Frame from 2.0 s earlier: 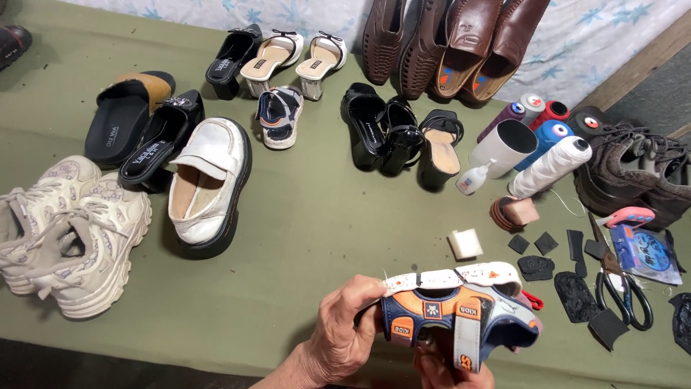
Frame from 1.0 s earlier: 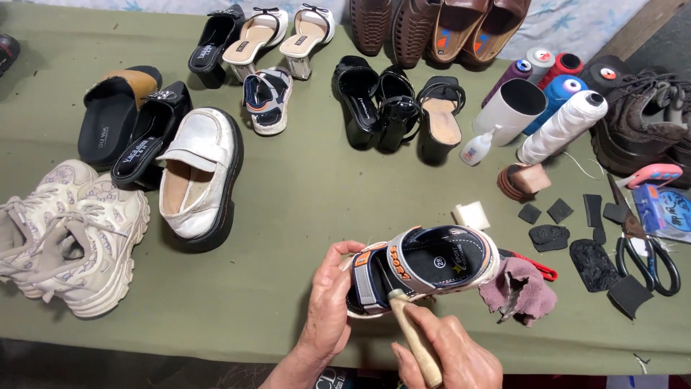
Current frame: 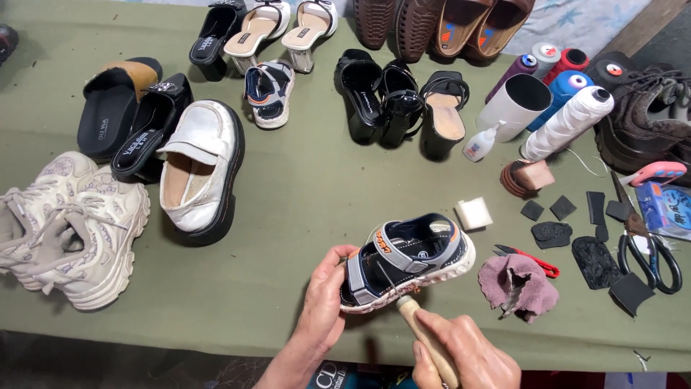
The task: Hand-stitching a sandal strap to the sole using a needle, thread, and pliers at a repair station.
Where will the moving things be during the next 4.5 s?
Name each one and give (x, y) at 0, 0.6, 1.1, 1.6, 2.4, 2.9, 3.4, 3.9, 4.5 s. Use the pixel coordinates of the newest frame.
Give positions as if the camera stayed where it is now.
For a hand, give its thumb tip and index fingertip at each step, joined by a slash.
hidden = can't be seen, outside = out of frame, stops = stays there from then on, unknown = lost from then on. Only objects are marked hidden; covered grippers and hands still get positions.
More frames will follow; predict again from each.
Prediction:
navy and orange child's sandal: (406, 263) (410, 273) (407, 273) (407, 274) (399, 267) (424, 284) (440, 310) (443, 308) (429, 312)
wooden-handled stitching awl: (425, 335) (413, 326) (404, 330) (403, 330) (401, 326) (415, 337) (424, 353) (434, 351) (425, 358)
length of white stitching thread: hidden (373, 240) (369, 239) (369, 239) (365, 249) (362, 257) (375, 275) (338, 283) hidden
left hand: (353, 262)/(360, 256) (356, 265)/(362, 262) (350, 265)/(356, 258) (352, 266)/(357, 260) (337, 274)/(338, 257) (355, 290)/(363, 275) (359, 304)/(375, 295) (375, 314)/(381, 300) (368, 309)/(383, 308)
right hand: (426, 341)/(417, 313) (408, 322)/(405, 299) (402, 325)/(394, 304) (401, 327)/(394, 303) (411, 336)/(403, 310) (416, 347)/(422, 326) (452, 333)/(419, 334) (419, 354)/(438, 325) (417, 343)/(410, 339)

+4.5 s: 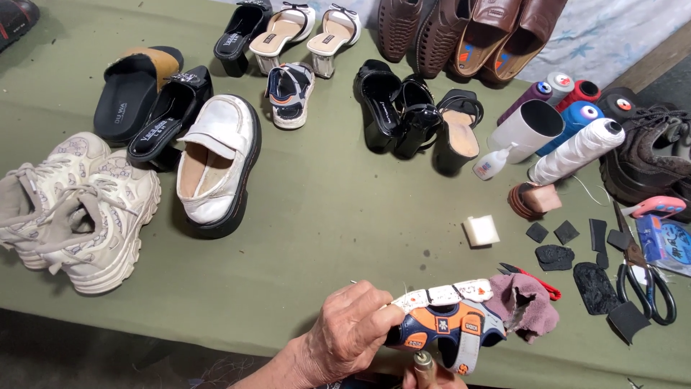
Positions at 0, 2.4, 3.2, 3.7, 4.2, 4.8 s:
wooden-handled stitching awl: (424, 370) (424, 363) (429, 361) (421, 358) (425, 359) (438, 367)
left hand: (383, 313)/(398, 314) (377, 309)/(392, 305) (378, 308)/(390, 304) (376, 310)/(390, 310) (381, 311)/(389, 302) (380, 311)/(382, 300)
right hand: (417, 353)/(410, 349) (437, 374)/(433, 341) (430, 366)/(441, 344) (434, 368)/(416, 362) (425, 363)/(424, 343) (434, 371)/(432, 350)

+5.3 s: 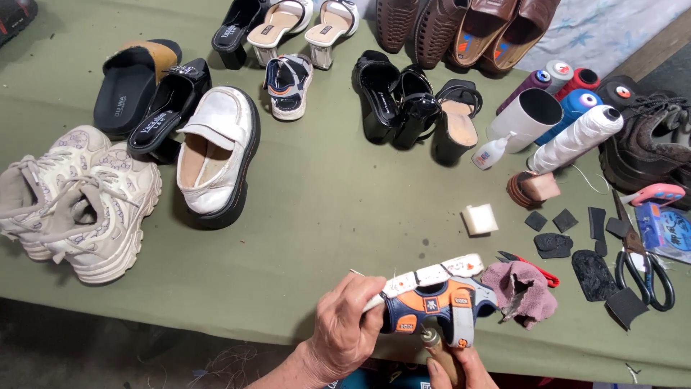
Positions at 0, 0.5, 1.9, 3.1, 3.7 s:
navy and orange child's sandal: (434, 299) (439, 307) (387, 261) (388, 261) (393, 268)
wooden-handled stitching awl: (439, 354) (434, 358) (383, 293) (380, 281) (390, 291)
left hand: (380, 301)/(379, 283) (385, 316)/(386, 301) (340, 245)/(344, 244) (344, 246)/(342, 243) (352, 261)/(357, 251)
right hand: (431, 358)/(441, 342) (430, 357)/(434, 346) (392, 301)/(390, 286) (383, 286)/(386, 279) (395, 298)/(397, 286)

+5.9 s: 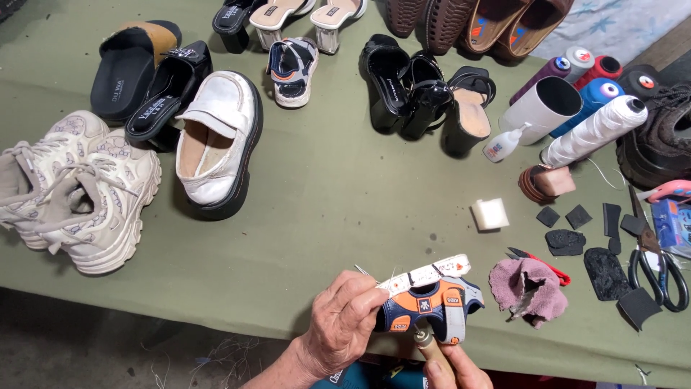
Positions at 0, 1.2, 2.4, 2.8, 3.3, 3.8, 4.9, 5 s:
navy and orange child's sandal: (429, 299) (427, 303) (434, 302) (436, 300) (434, 297) (431, 298) (416, 297) (407, 297)
wooden-handled stitching awl: (432, 352) (413, 356) (420, 349) (423, 346) (420, 340) (415, 341) (400, 334) (394, 337)
left hand: (373, 299)/(383, 292) (368, 301)/(381, 296) (376, 297)/(387, 294) (379, 297)/(390, 293) (377, 293)/(388, 289) (375, 293)/(386, 289) (369, 288)/(374, 267) (365, 285)/(369, 265)
right hand: (433, 361)/(432, 340) (409, 349)/(405, 349) (418, 350)/(412, 347) (429, 353)/(414, 333) (414, 344)/(415, 331) (412, 350)/(411, 327) (397, 335)/(385, 344) (395, 337)/(389, 354)

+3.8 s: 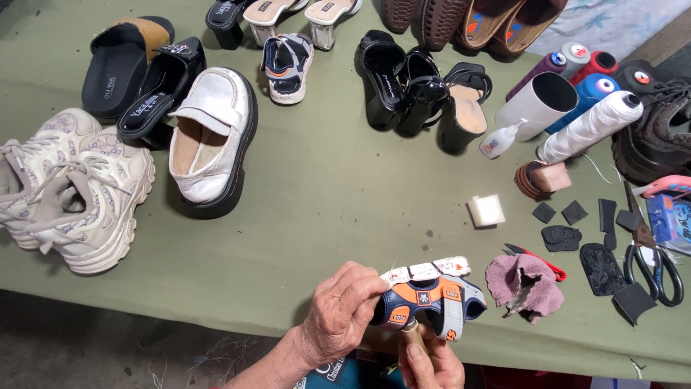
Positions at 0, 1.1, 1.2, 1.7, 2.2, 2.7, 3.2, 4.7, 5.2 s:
navy and orange child's sandal: (429, 295) (413, 294) (405, 294) (393, 277) (402, 275) (432, 257) (424, 260) (402, 256) (399, 261)
wooden-handled stitching awl: (413, 338) (398, 331) (392, 334) (380, 322) (384, 317) (407, 290) (419, 289) (409, 287) (405, 292)
length of white stitching thread: hidden hidden hidden hidden hidden hidden hidden (393, 150) (375, 217)
left hand: (373, 291)/(384, 287) (367, 286)/(371, 265) (363, 283)/(367, 263) (353, 271)/(358, 247) (358, 262)/(365, 247) (380, 235)/(389, 219) (380, 227)/(395, 224) (390, 159)/(386, 178) (372, 224)/(360, 235)
right hand: (411, 347)/(409, 325) (395, 333)/(383, 341) (393, 335)/(387, 351) (378, 337)/(385, 315) (386, 328)/(382, 315) (408, 298)/(396, 289) (409, 293)/(411, 278) (400, 292)/(403, 295) (395, 298)/(396, 294)

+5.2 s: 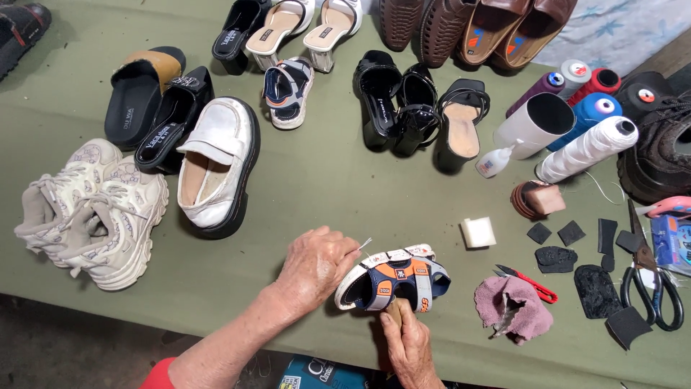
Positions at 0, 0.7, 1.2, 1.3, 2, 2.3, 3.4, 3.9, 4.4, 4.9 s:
navy and orange child's sandal: (392, 280) (379, 272) (369, 274) stops
wooden-handled stitching awl: (394, 312) (381, 300) stops
red thread snips: (529, 284) (529, 284) (529, 284) (529, 284) (529, 284) (529, 284) (529, 284) (529, 284) (524, 274) (565, 267)
length of white stitching thread: (363, 244) (349, 224) (362, 234) (361, 235) (360, 234) (362, 233) (374, 234) (393, 220) hidden hidden
left hand: (358, 251)/(349, 261) (345, 230)/(337, 246) (354, 240)/(351, 248) (352, 239)/(349, 248) (349, 234)/(352, 236) (351, 236)/(355, 237) (365, 238)/(369, 240) (374, 225)/(374, 232) (360, 204)/(360, 210) (345, 205)/(344, 214)
right hand: (385, 317)/(387, 313) (385, 323)/(393, 304) (368, 238)/(368, 221) (365, 236)/(369, 232) (371, 232)/(373, 239) (370, 230)/(374, 237) (380, 233)/(383, 238) (552, 292)/(554, 276) (535, 291)/(541, 281) (571, 285)/(560, 267)

